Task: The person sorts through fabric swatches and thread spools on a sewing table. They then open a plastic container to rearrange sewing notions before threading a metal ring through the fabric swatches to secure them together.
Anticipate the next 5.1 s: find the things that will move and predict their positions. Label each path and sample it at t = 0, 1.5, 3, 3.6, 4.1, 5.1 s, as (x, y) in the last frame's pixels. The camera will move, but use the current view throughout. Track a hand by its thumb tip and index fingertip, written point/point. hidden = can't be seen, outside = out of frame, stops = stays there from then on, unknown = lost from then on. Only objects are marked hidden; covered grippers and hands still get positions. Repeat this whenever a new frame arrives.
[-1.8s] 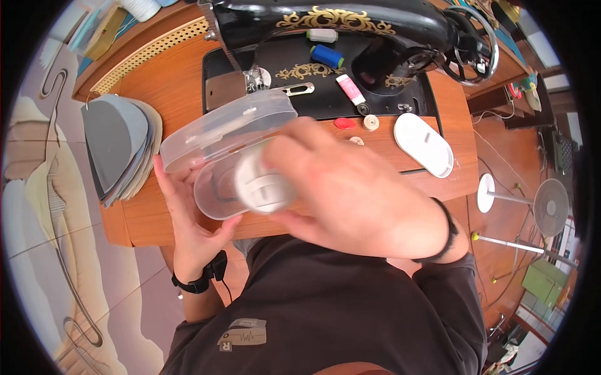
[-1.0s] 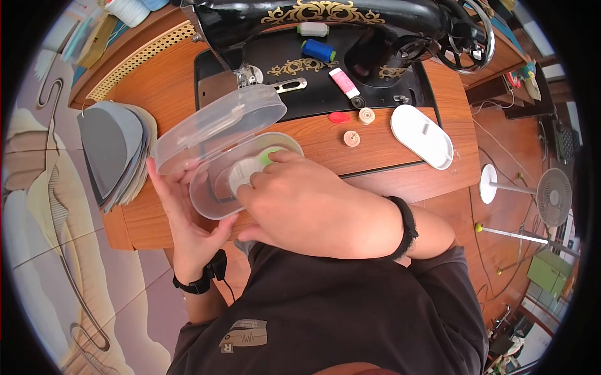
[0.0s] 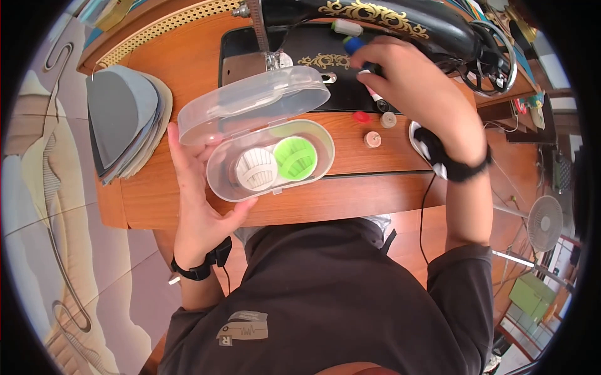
clear plastic box with hinged lid: (264, 137) (266, 133) (274, 131) (283, 103) (287, 115) (286, 115)
blue thread spool: (355, 47) (247, 157) (247, 157) hidden hidden hidden
white thread spool: (347, 28) (335, 32) (306, 145) hidden hidden hidden
white oval divided tray: (417, 141) (417, 141) (431, 145) (303, 145) (284, 154) (287, 154)
left hand: (253, 197)/(170, 123) (254, 194)/(176, 120) (260, 191)/(179, 114) (274, 187)/(197, 102) (273, 189)/(199, 100) (284, 209)/(197, 103)
right hand: (366, 74)/(363, 62) (339, 41)/(345, 38) (447, 161)/(448, 152) (350, 149)/(340, 139) (327, 161)/(315, 149) (328, 160)/(317, 147)

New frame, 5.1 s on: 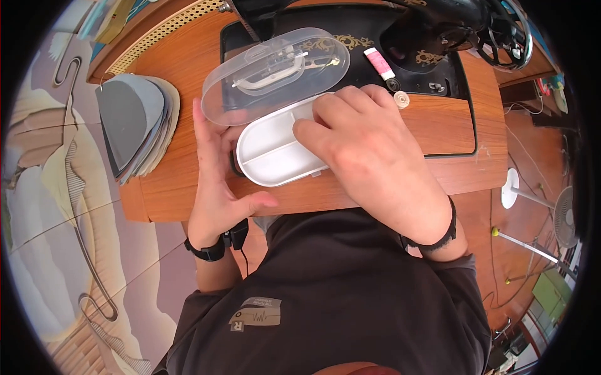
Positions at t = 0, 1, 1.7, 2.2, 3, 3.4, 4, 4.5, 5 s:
clear plastic box with hinged lid: (280, 103) (291, 104) (281, 102) (291, 103) stops
white oval divided tray: (289, 142) (304, 141) (294, 145) (306, 142) stops
black round button: (393, 84) (393, 86) (306, 122) (276, 130) stops
red oval needle threader: (372, 98) (372, 98) (372, 98) (372, 98) (369, 94) (382, 97) (375, 106) (379, 113) (389, 112)
left hand: (283, 200)/(193, 102) (264, 170)/(220, 103) (266, 171)/(225, 103) stops
right hand: (325, 147)/(313, 134) (398, 92)/(397, 78) (324, 129)/(311, 115) (388, 93)/(386, 84) (383, 94)/(379, 90) (389, 95)/(383, 96) (385, 105)/(376, 101) (386, 106)/(371, 107) (399, 111)/(388, 101)

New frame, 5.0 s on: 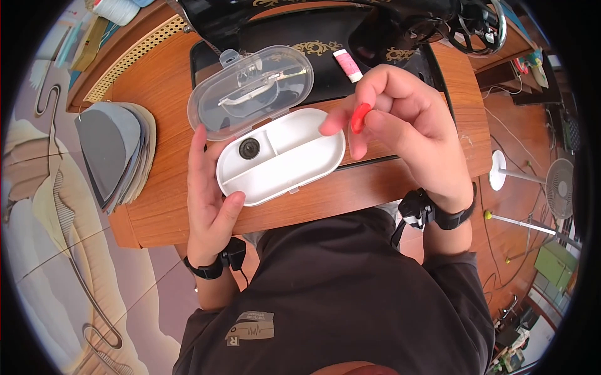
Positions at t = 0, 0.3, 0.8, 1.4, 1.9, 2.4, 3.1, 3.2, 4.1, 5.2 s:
red oval needle threader: (360, 117) (363, 119) (350, 124) (365, 111) (358, 111) (352, 112) (341, 115) (341, 115) (342, 113) (358, 107)
right hand: (368, 116)/(356, 107) (370, 120)/(349, 109) (352, 145)/(340, 109) (366, 122)/(354, 97) (360, 115)/(349, 97) (349, 115)/(341, 103) (344, 105)/(342, 110) (343, 104)/(342, 110) (343, 99)/(346, 113) (365, 117)/(342, 87)

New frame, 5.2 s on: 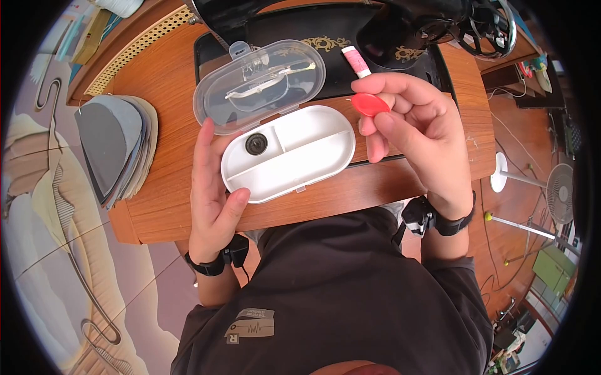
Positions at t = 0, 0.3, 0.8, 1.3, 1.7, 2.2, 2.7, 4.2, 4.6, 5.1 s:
red oval needle threader: (370, 105) (375, 121) (384, 123) (385, 117) (380, 115) (376, 122) (345, 134) (317, 141) stops
left hand: (249, 189)/(207, 120) (249, 189)/(207, 119) (249, 190)/(206, 120) (250, 190)/(205, 120) (249, 190)/(204, 121) (250, 188)/(210, 120) (244, 194)/(232, 140) (290, 211)/(282, 149) stops
right hand: (377, 115)/(354, 84) (380, 130)/(359, 95) (386, 120)/(370, 120) (389, 116)/(364, 107) (384, 118)/(358, 101) (376, 138)/(360, 98) (341, 154)/(328, 107) (315, 162)/(301, 114) stops

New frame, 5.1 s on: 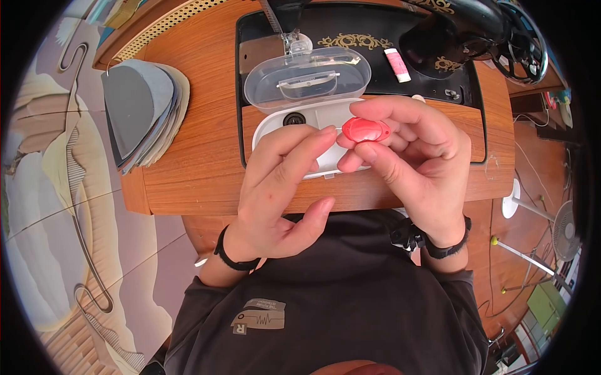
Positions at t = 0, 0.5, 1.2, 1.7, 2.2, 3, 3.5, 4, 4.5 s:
clear plastic box with hinged lid: (310, 97) (310, 97) (311, 99) (312, 98) (311, 98) (315, 41) stops
white oval divided tray: (316, 124) (316, 124) (320, 139) stops
red oval needle threader: (365, 130) (373, 125) (358, 116) stops
card wound with pink thread: (397, 65) (397, 65) (397, 65) (397, 65) (400, 64) (335, 76) (337, 72) (337, 71) (333, 68)
left hand: (322, 197)/(331, 132) (319, 196)/(322, 133) (261, 138)/(233, 98) (264, 138)/(255, 101) (265, 139)/(253, 100) (301, 73)/(337, 63) (329, 89)/(348, 62) (326, 89)/(343, 56) (320, 85)/(336, 52)
right hand: (361, 150)/(355, 102) (370, 138)/(367, 96) (393, 108)/(386, 91) (411, 78)/(408, 56) (409, 75)/(408, 61) (362, 93)/(357, 46) (367, 74)/(365, 54) (372, 71)/(374, 59) (375, 66)/(374, 48)

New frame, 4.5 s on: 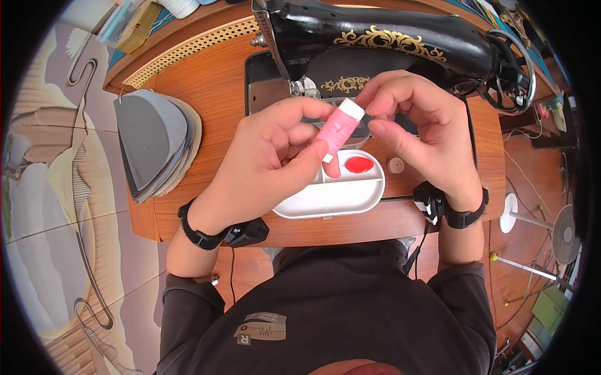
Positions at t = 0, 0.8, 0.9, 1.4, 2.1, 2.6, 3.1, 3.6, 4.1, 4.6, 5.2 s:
card wound with pink thread: (338, 128) (328, 122) (327, 123) (331, 127) (333, 134) (354, 172) (341, 197) stops
cream round button: (408, 144) (408, 144) (408, 144) hidden hidden hidden hidden (415, 150) (310, 211) (299, 202) (305, 198)
left hand: (327, 146)/(340, 112) (317, 140)/(329, 111) (316, 140)/(329, 112) (319, 144)/(331, 115) (318, 146)/(331, 126) (312, 139)/(324, 131) (307, 129)/(318, 119) (249, 191)/(254, 170) (267, 217)/(259, 197) (286, 224)/(286, 209) (301, 232)/(307, 207)
right hand: (373, 125)/(373, 109) (383, 119)/(381, 108) (383, 118)/(380, 108) (383, 120)/(381, 110) (380, 126)/(373, 103) (376, 176)/(367, 158) (386, 180)/(381, 156) (424, 159)/(416, 143) (325, 220)/(316, 209) (323, 215)/(307, 205) (380, 202)/(365, 186)

